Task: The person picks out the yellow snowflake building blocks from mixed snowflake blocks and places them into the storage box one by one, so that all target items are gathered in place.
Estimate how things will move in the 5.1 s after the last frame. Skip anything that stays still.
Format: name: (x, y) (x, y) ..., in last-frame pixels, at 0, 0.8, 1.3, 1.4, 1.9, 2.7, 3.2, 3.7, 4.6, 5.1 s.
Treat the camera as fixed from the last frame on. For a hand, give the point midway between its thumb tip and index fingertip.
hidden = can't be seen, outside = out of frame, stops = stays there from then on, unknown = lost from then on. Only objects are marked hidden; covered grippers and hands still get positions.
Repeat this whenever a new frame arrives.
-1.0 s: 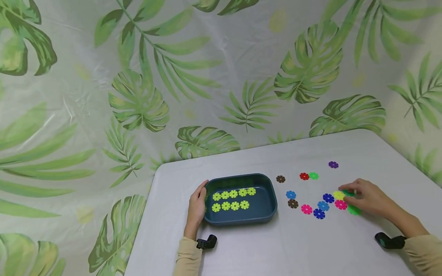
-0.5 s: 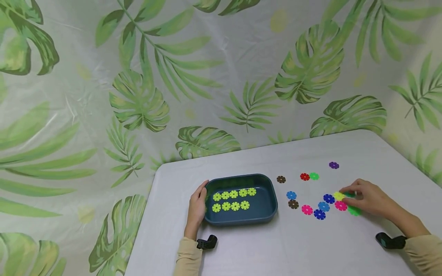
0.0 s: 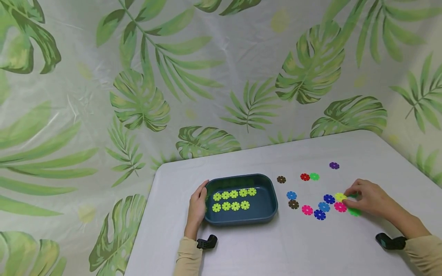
yellow snowflake block: (340, 197) (332, 190) (318, 185) (315, 184) (301, 182) (286, 184) (279, 185) (273, 188) (262, 196) (258, 201)
right hand: (344, 201) (336, 193) (323, 188) (320, 187) (305, 184) (292, 186) (285, 187) (279, 189) (268, 197) (263, 201)

